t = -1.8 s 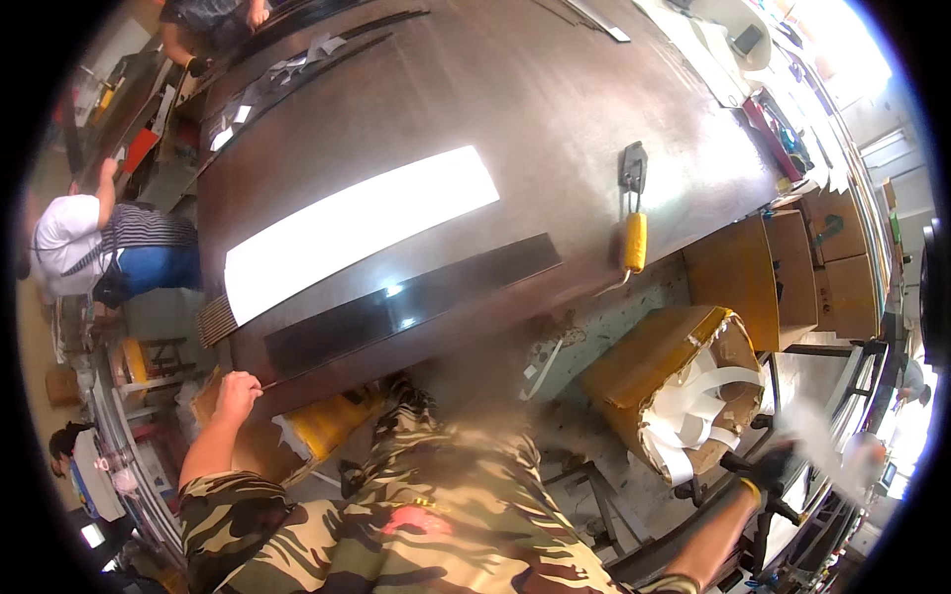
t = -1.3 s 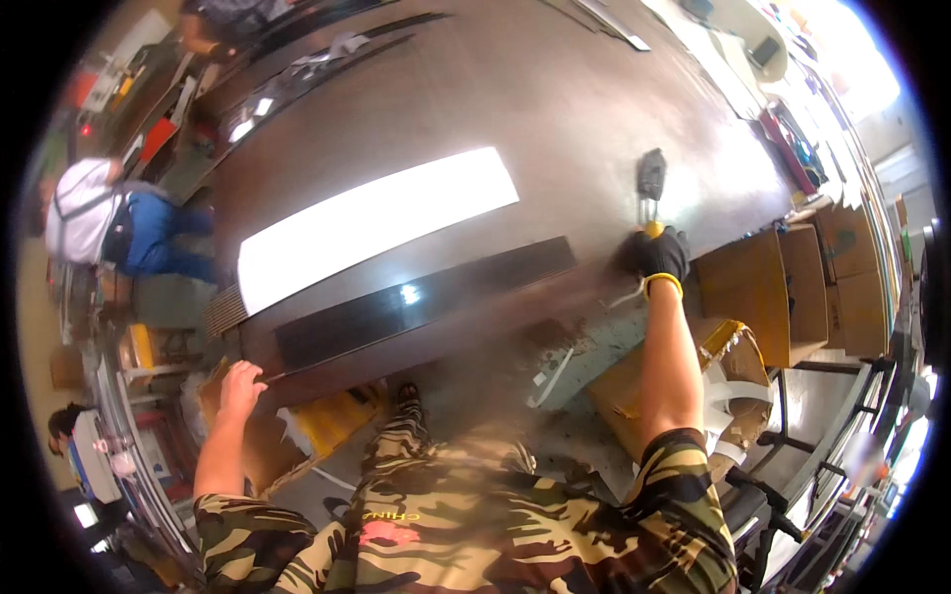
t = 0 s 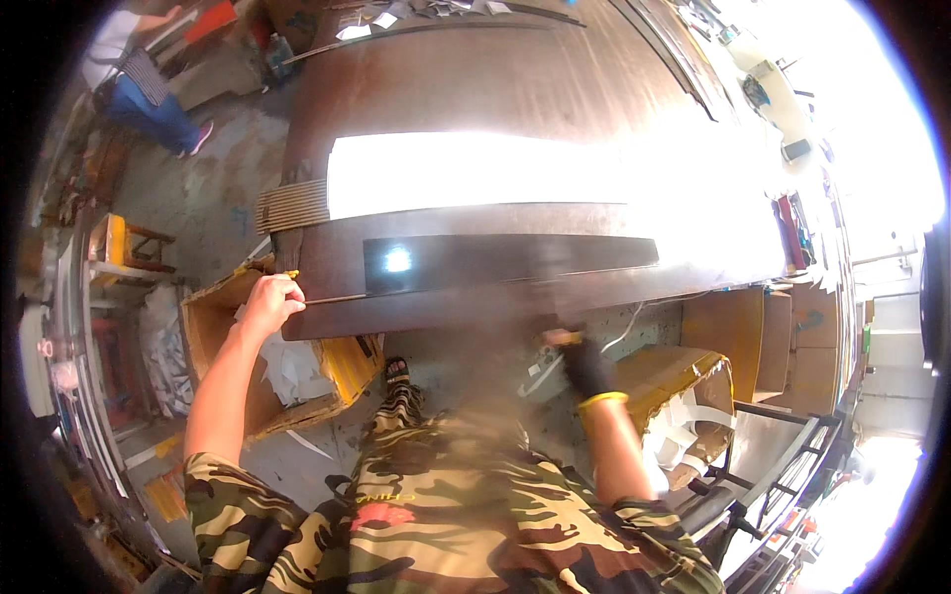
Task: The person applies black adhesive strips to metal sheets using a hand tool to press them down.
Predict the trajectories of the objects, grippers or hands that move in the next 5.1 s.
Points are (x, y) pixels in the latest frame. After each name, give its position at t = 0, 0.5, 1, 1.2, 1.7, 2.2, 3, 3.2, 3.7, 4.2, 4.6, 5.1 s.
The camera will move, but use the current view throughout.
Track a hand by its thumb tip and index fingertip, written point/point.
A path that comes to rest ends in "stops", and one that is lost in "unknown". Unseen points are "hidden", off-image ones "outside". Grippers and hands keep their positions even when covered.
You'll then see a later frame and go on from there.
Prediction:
yellow-handled pressing tool: (532, 304) (691, 278) (535, 296) (699, 283) (447, 320) (703, 240) (723, 243) stops
black adhesive strip with metal rod: (498, 258) (500, 257) (503, 258) (506, 257) (501, 254) (537, 241) (461, 249) (494, 252) (473, 106) (417, 48) (382, 60) (382, 60)
left hand: (299, 307)/(297, 299) (298, 313)/(294, 304) (295, 316)/(289, 307) (298, 317)/(293, 307) (300, 318)/(293, 307) (286, 314)/(283, 309) (315, 300)/(316, 298) (364, 297)/(359, 292) (308, 140)/(308, 136) (292, 137)/(294, 131) (262, 241)/(267, 251) (271, 236)/(275, 249)
right hand: (565, 344)/(562, 338) (679, 301)/(676, 315) (563, 328)/(570, 338) (672, 307)/(673, 318) (460, 353)/(469, 336) (680, 265)/(703, 252) (338, 355)/(338, 301) (491, 299)/(497, 290) (548, 140)/(544, 137) (578, 137)/(591, 126) (446, 251)/(459, 198) (359, 270)/(370, 248)

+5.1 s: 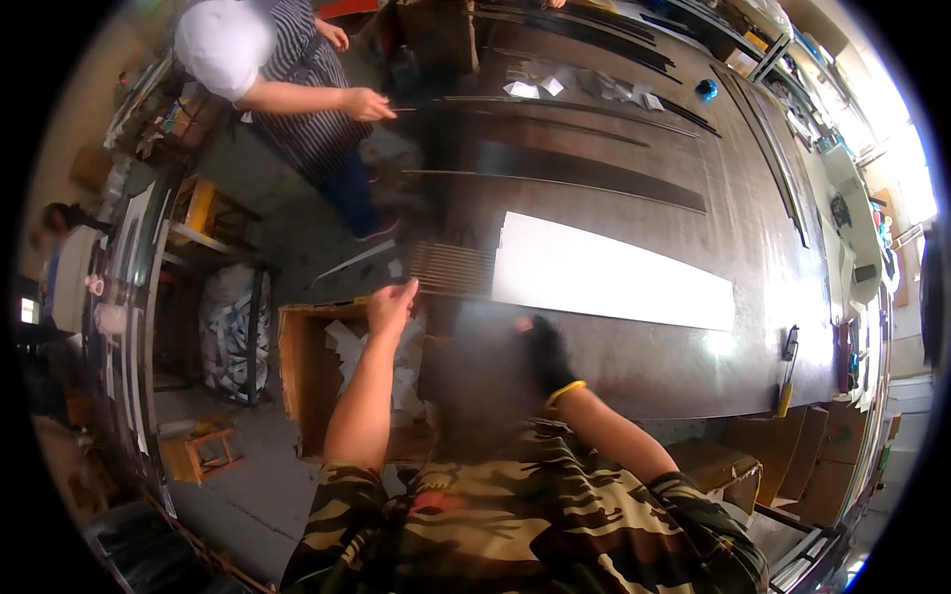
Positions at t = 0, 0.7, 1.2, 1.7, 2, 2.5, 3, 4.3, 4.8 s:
yellow-handled pressing tool: (789, 368) (789, 368) (789, 368) (789, 368) (789, 368) (789, 368) (789, 368) (783, 371) (629, 401)
black adhesive strip with metal rod: (609, 294) (632, 359) (629, 357) (631, 358) (632, 356) (632, 355) (635, 358) (610, 345) (644, 351)
left hand: (417, 282)/(415, 295) (465, 372)/(458, 362) (477, 366)/(475, 366) (476, 367)/(471, 364) (470, 367)/(468, 364) (477, 367)/(473, 363) (480, 366)/(474, 363) (425, 369)/(431, 352) (447, 357)/(445, 356)
right hand: (511, 348)/(520, 326) (562, 377)/(576, 370) (531, 363)/(534, 361) (521, 360)/(525, 359) (519, 363)/(523, 357) (530, 358)/(542, 348) (540, 353)/(539, 351) (765, 394)/(774, 397) (619, 438)/(626, 433)

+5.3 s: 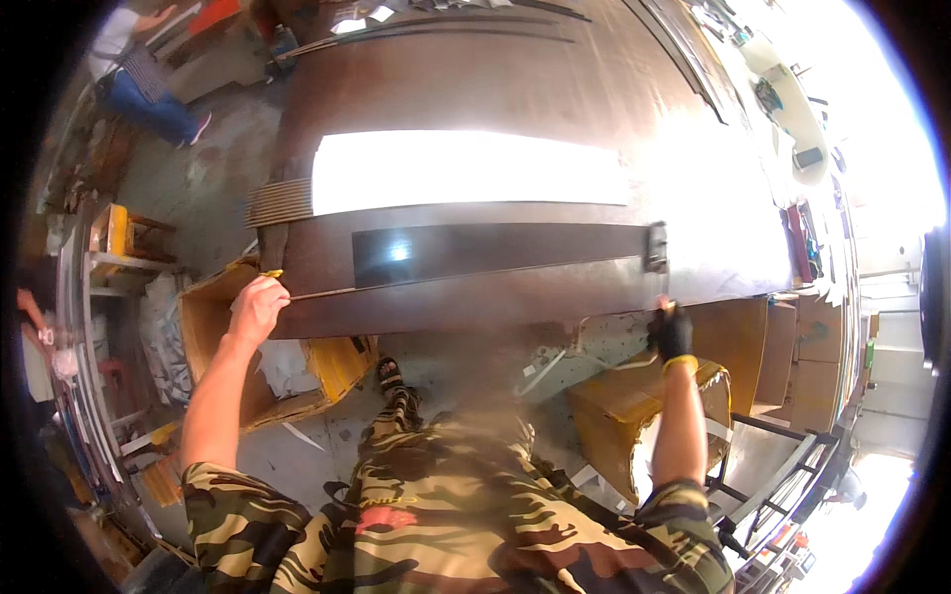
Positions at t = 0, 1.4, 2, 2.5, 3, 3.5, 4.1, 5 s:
yellow-handled pressing tool: (660, 267) (413, 303) (442, 292) (669, 260) (703, 243) stops
black adhesive strip with metal rod: (502, 247) (503, 243) (496, 245) (507, 251) (501, 234) (404, 279) (439, 260) (388, 42)
left hand: (286, 299)/(284, 297) (289, 304)/(283, 298) (297, 307)/(292, 297) (285, 316)/(279, 306) (287, 315)/(293, 310) (330, 277)/(325, 283) (349, 300)/(342, 308) (270, 133)/(270, 126)
right hand: (653, 303)/(656, 316) (476, 345)/(484, 337) (485, 344)/(493, 333) (666, 298)/(671, 306) (594, 270)/(617, 234) (348, 345)/(325, 300) (463, 210)/(468, 202) (542, 132)/(530, 139)

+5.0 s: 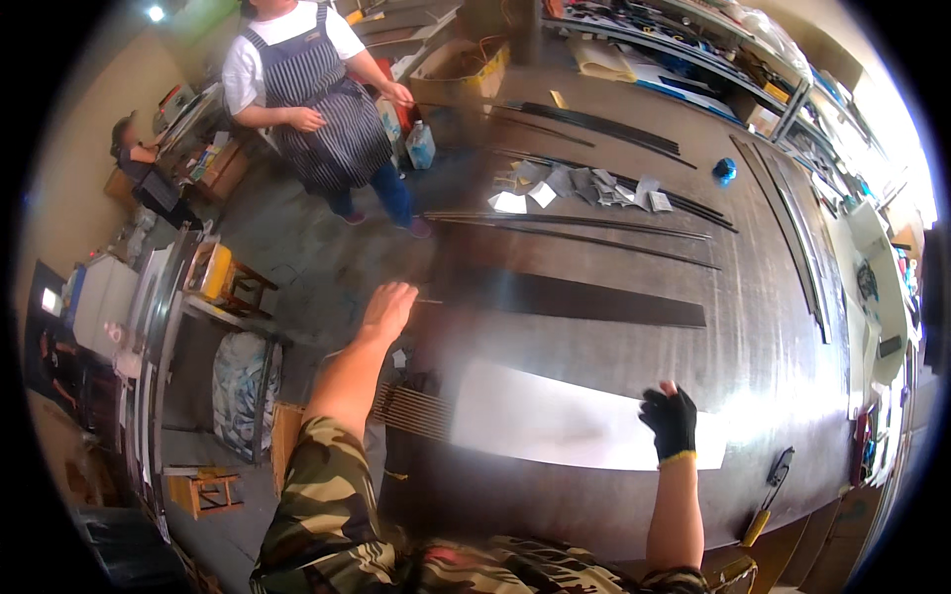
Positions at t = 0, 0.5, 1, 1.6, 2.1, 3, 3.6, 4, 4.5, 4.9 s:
yellow-handled pressing tool: (770, 495) (770, 495) (770, 495) (770, 495) (770, 495) (770, 495) (770, 495) (774, 496) (612, 549) (541, 554)
black adhesive strip with metal rod: hidden (586, 434) (587, 461) (582, 507) (582, 511) (580, 487) (585, 453) (597, 457) (596, 494) (597, 490)
white backing paper: hidden hidden hidden hidden hidden (649, 483) outside hidden hidden hidden
left hand: (409, 302)/(410, 294) (385, 402)/(386, 413) (372, 452)/(371, 464) (433, 499)/(430, 495) (448, 498)/(445, 496) (428, 487)/(429, 483) (405, 478)/(404, 474) (405, 478)/(405, 467) (411, 481)/(409, 479) (402, 480)/(399, 477)
right hand: (672, 385)/(659, 386) (637, 456)/(627, 469) (637, 469)/(627, 488) (491, 501)/(502, 494) (485, 496)/(493, 494) (702, 488)/(712, 481) outside (747, 501)/(755, 505) (604, 566)/(614, 564) (543, 571)/(565, 554)

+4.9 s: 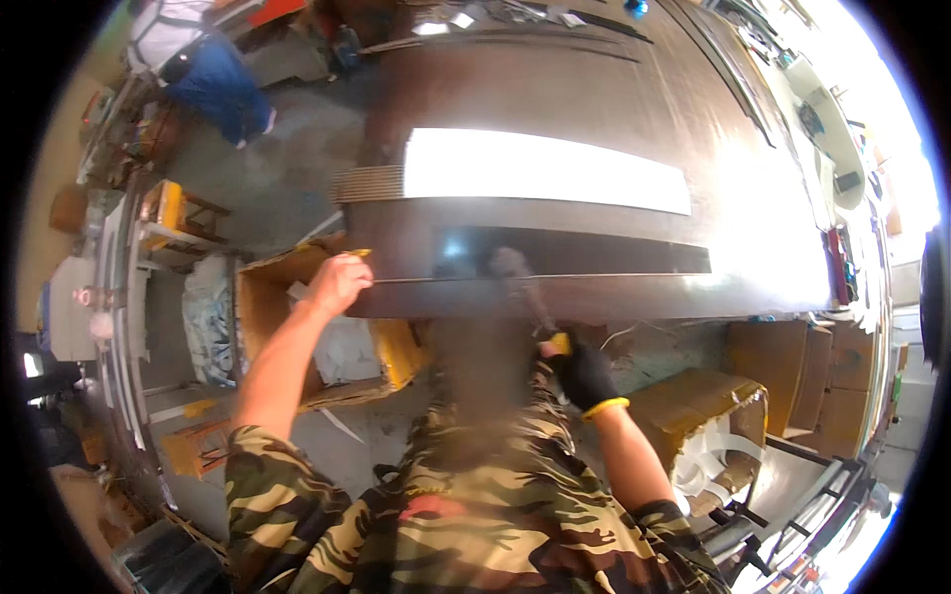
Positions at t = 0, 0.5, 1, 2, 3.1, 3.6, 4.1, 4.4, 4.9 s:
yellow-handled pressing tool: (528, 294) (642, 295) (671, 293) (731, 296) (763, 280) stops
black adhesive strip with metal rod: (572, 252) (572, 253) (567, 259) (577, 257) (584, 249) (556, 251) (551, 250) (543, 99) (526, 98)
left hand: (367, 282)/(364, 280) (366, 286)/(365, 279) (360, 291)/(358, 281) (369, 291)/(367, 280) (353, 285)/(354, 284) (371, 274)/(365, 280) (348, 259)/(348, 258) (339, 127)/(343, 122) (347, 147)/(343, 136)
right hand: (541, 349)/(560, 327) (637, 337)/(642, 344) (669, 334)/(671, 345) (726, 325)/(723, 337) (673, 291)/(702, 263) (384, 336)/(389, 285) (610, 270)/(622, 278) (608, 135)/(612, 133) (668, 190)/(690, 180)

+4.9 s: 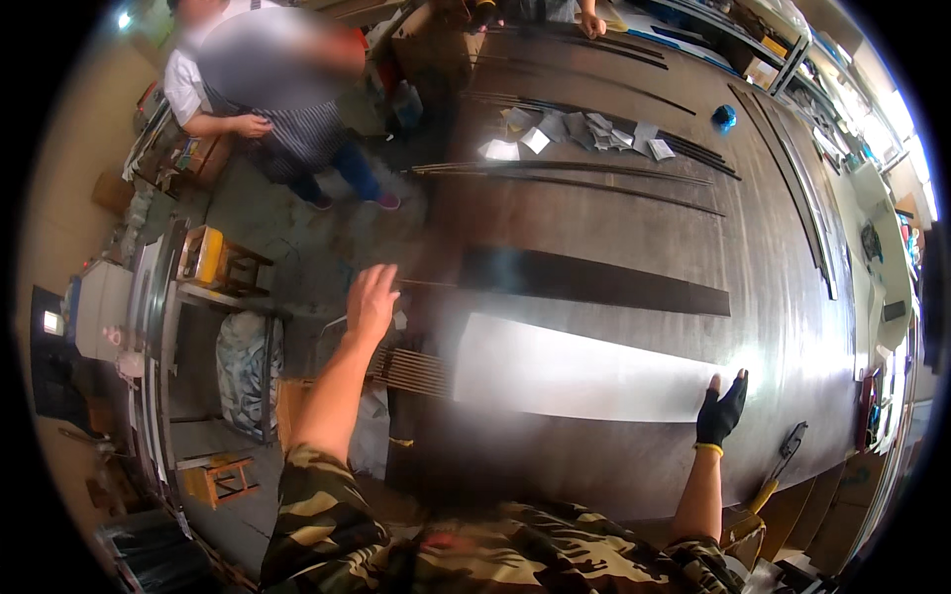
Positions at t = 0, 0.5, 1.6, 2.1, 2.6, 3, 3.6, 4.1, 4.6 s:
yellow-handled pressing tool: (782, 465) (782, 465) (782, 465) (782, 465) (782, 465) (782, 465) (783, 461) (628, 512) (709, 496)
black adhesive strip with metal rod: hidden (593, 381) (596, 463) (600, 461) (583, 446) (589, 413) (591, 422) (607, 450) (603, 449)
left hand: (392, 294)/(388, 279) (384, 360)/(386, 374) (437, 459)/(433, 458) (437, 457)/(432, 455) (428, 460)/(422, 459) (401, 457)/(401, 455) (402, 460)/(401, 454) (403, 451)/(402, 448) (393, 456)/(393, 454)
right hand: (716, 379)/(740, 369) (440, 436)/(444, 409) (486, 457)/(489, 450) (491, 456)/(492, 452) (674, 450)/(676, 448) outside (761, 461)/(771, 468) (618, 518)/(628, 512) (695, 494)/(696, 496)

